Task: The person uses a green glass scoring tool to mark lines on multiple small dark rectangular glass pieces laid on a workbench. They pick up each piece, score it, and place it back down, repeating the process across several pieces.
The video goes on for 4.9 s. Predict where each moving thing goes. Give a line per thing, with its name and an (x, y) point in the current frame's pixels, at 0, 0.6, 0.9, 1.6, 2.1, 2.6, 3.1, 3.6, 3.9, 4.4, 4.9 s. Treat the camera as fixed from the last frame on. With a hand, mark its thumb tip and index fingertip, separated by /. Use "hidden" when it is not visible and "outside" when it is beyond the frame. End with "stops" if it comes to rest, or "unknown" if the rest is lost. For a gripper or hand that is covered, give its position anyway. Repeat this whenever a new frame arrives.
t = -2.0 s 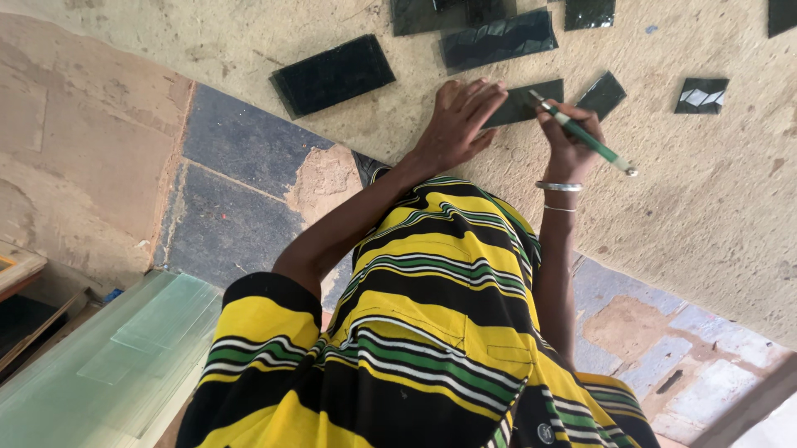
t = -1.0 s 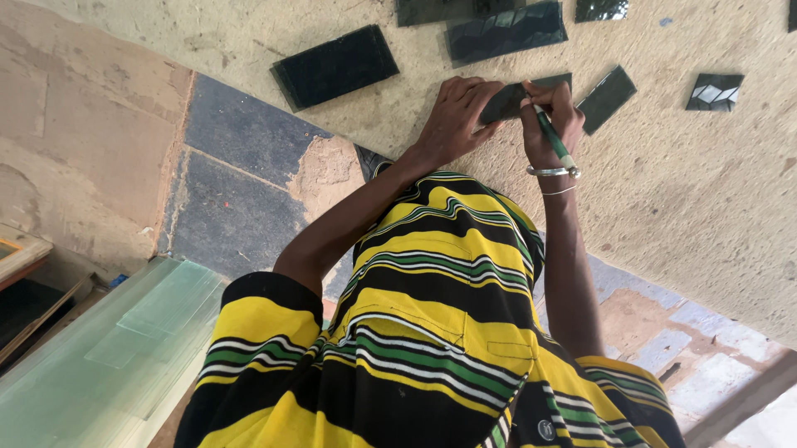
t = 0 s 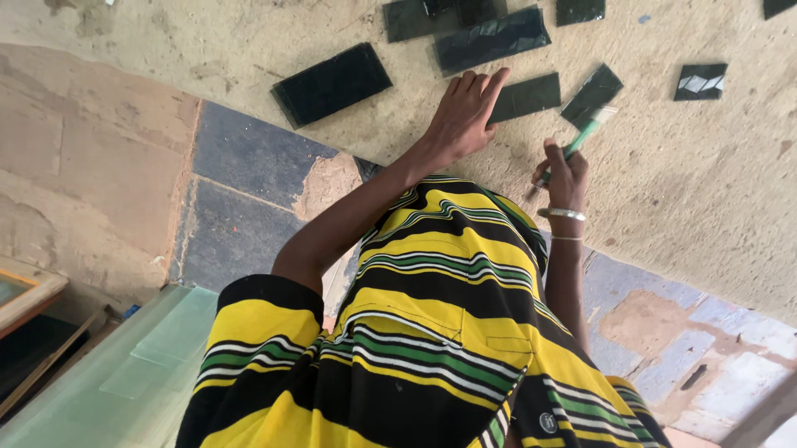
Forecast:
green glass cutter: (570, 149) (543, 165) (539, 155) (565, 112) (573, 127) (588, 142) (589, 139) (590, 141) (603, 141) (562, 142) (547, 143)
dark rectangular glass piece: (518, 98) (516, 102) (537, 79) (542, 51) (627, 17) hidden hidden hidden hidden hidden hidden
dark rectangular glass piece: (492, 40) (492, 40) (492, 40) (492, 40) (492, 40) (499, 33) (498, 33) (498, 45) (496, 85) (512, 107) (511, 110)
left hand: (492, 125)/(501, 66) (505, 107)/(484, 85) (514, 93)/(489, 74) (537, 49)/(504, 33) (605, 24)/outside (481, 57)/(486, 9) (471, 63)/(461, 6) (468, 86)/(455, 46) (481, 112)/(468, 75) (489, 138)/(487, 90) (488, 142)/(485, 97)
right hand: (550, 141)/(548, 160) (538, 185)/(535, 182) (544, 178)/(543, 165) (574, 138)/(565, 128) (578, 154)/(568, 146) (573, 148)/(561, 152) (573, 146)/(561, 149) (575, 148)/(564, 151) (597, 150)/(575, 150) (525, 123)/(533, 111) (519, 113)/(519, 106)

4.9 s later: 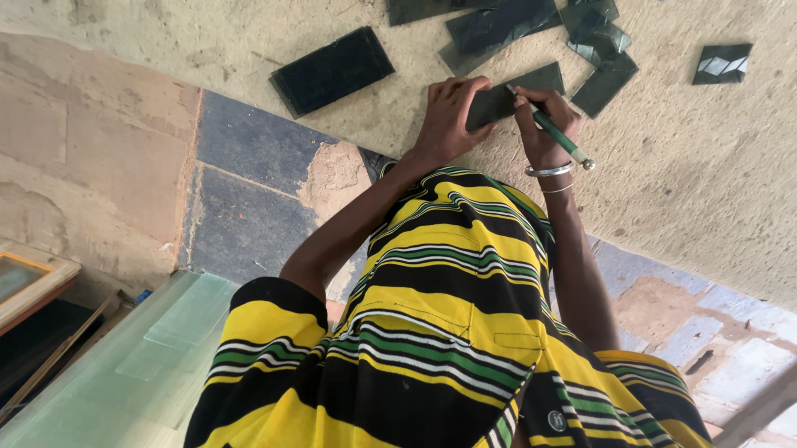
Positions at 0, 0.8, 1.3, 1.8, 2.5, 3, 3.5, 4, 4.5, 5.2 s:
green glass cutter: (553, 129) (532, 139) (548, 160) (581, 144) (546, 124) (580, 118) (594, 116) (606, 125) (610, 139) (547, 129)
dark rectangular glass piece: (516, 96) (518, 94) (523, 95) (521, 94) (561, 54) (588, 30) (602, 17) (602, 17) (602, 17) hidden
dark rectangular glass piece: (493, 35) (493, 35) (493, 35) (493, 35) (493, 35) (493, 35) (503, 27) (514, 18) (516, 95) (511, 93)
left hand: (492, 129)/(488, 83) (492, 127)/(488, 85) (491, 125)/(494, 88) (512, 115)/(486, 68) (534, 60)/(504, 41) (571, 32)/(544, 5) unknown
right hand: (523, 98)/(524, 92) (514, 101)/(509, 88) (529, 133)/(523, 125) (554, 141)/(544, 158) (547, 145)/(535, 139) (565, 138)/(557, 130) (588, 137)/(571, 135) (610, 126)/(580, 134) (584, 127)/(585, 115) (514, 101)/(511, 90)

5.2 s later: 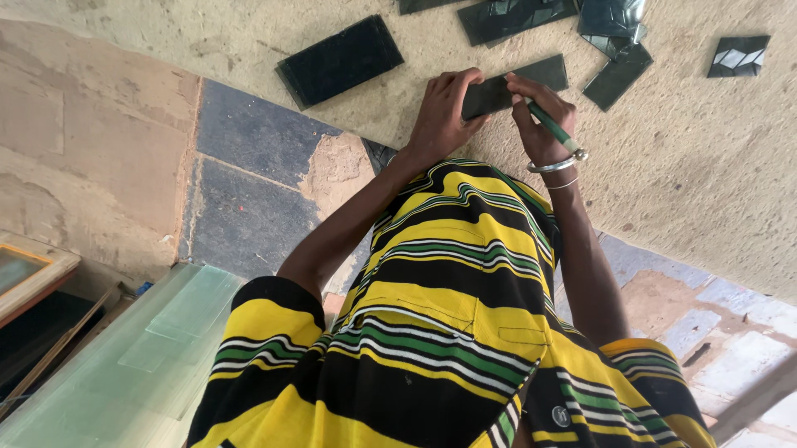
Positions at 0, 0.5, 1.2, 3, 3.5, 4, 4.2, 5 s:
green glass cutter: (550, 124) (534, 132) (590, 135) outside (622, 32) (629, 73) (617, 71) (616, 70)
dark rectangular glass piece: (514, 87) (518, 86) (521, 89) outside hidden hidden hidden hidden
short dark glass piece: (516, 14) (516, 14) (516, 14) (516, 14) (516, 14) (516, 14) outside outside
left hand: (487, 121)/(481, 74) (484, 120)/(483, 77) (500, 100)/(478, 60) outside unknown
right hand: (518, 96)/(514, 84) (513, 100)/(508, 91) (571, 139)/(565, 142) (635, 0)/outside (611, 44)/(609, 28) (615, 88)/(614, 71) (605, 84)/(602, 69) (607, 83)/(604, 67)

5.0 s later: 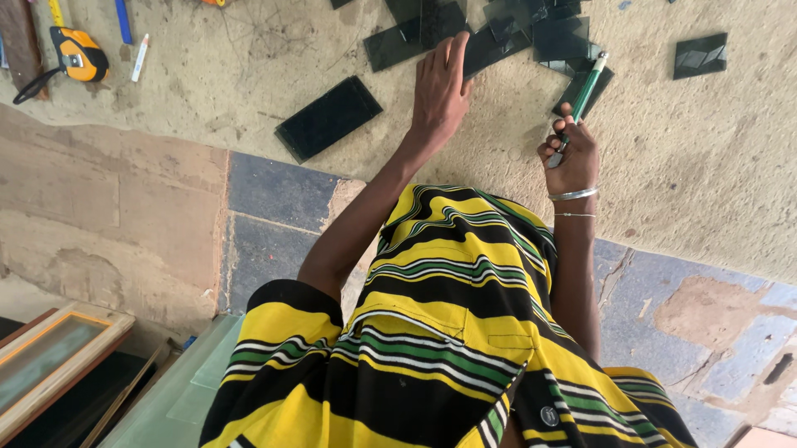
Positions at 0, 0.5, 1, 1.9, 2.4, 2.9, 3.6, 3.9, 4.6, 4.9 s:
green glass cutter: (578, 109) (592, 121) (528, 128) (527, 137) (533, 138) (538, 136) (512, 149) (511, 161) (517, 160) (532, 179)
short dark glass piece: (486, 47) (479, 115) (481, 113) (483, 112) (484, 114) (483, 115) (483, 121) (484, 121) (493, 122) (491, 126)
left hand: (468, 82)/(461, 34) (463, 147)/(446, 98) (463, 142)/(447, 98) (466, 143)/(463, 114) (465, 146)/(464, 114) (461, 148)/(458, 114) (461, 150)/(450, 114) (479, 148)/(468, 114) (489, 147)/(481, 114) (470, 152)/(465, 113)
right hand: (571, 122)/(566, 107) (584, 127)/(567, 115) (489, 120)/(498, 114) (486, 111)/(491, 102) (492, 116)/(495, 108) (497, 114)/(499, 107) (478, 129)/(476, 115) (489, 136)/(484, 115) (502, 133)/(501, 123) (508, 152)/(499, 146)

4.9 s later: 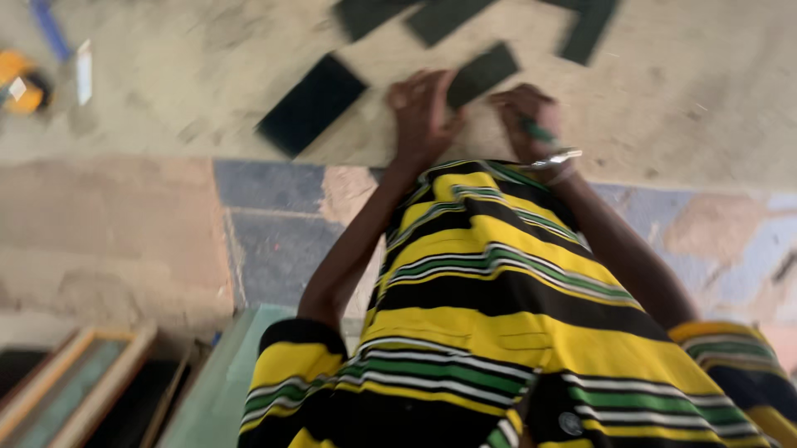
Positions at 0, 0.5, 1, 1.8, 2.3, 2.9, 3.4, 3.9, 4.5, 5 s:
green glass cutter: (536, 129) (568, 81) (536, 82) (554, 9) outside (519, 44) (515, 46) (549, 27) (533, 53) (501, 56)
short dark glass piece: (481, 75) (471, 57) outside outside outside hidden hidden hidden hidden hidden
long dark glass piece: (451, 12) (451, 12) (451, 12) (451, 12) (451, 12) (451, 12) outside (422, 32) (455, 40) (461, 35)
left hand: (461, 112)/(447, 70) (449, 85)/(439, 41) outside outside outside outside (430, 25)/outside (420, 77)/(384, 19) (438, 82)/(409, 30) (441, 80)/(413, 35)
right hand: (504, 105)/(492, 99) (543, 78)/(539, 100) (534, 105)/(532, 90) (556, 19)/(540, 17) (548, 18)/(532, 11) (519, 64)/(506, 56) (515, 67)/(502, 61) (554, 36)/(533, 50) (493, 45)/(494, 24) (458, 44)/(467, 34)

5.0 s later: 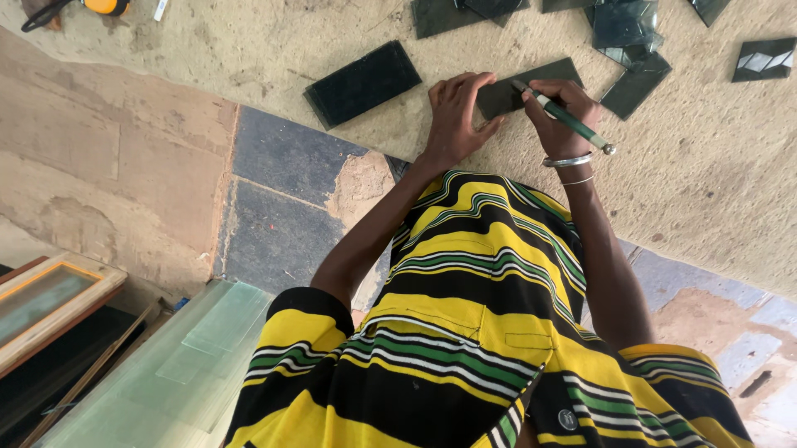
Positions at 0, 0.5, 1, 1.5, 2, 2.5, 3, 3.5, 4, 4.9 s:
green glass cutter: (564, 117) (568, 118) (560, 129) (548, 127) (554, 157) (609, 190) (554, 147) (604, 96) (540, 135) (539, 135)
long dark glass piece: (528, 88) (530, 86) (531, 86) (530, 88) (527, 87) (525, 87) (561, 70) (554, 67) (577, 43) hidden
left hand: (501, 121)/(491, 75) (503, 121)/(494, 77) (503, 121)/(495, 81) (504, 119)/(495, 83) (499, 122)/(492, 85) (495, 120)/(503, 71) (521, 99)/(506, 70) (535, 69)/(510, 36) (552, 47)/(535, 15) (455, 50)/outside
right hand: (528, 95)/(539, 89) (531, 87)/(529, 78) (529, 90)/(524, 79) (526, 86)/(522, 81) (535, 118)/(530, 111) (578, 151)/(565, 158) (545, 170)/(546, 162) (576, 130)/(569, 130) (538, 159)/(532, 159) (540, 162)/(535, 161)

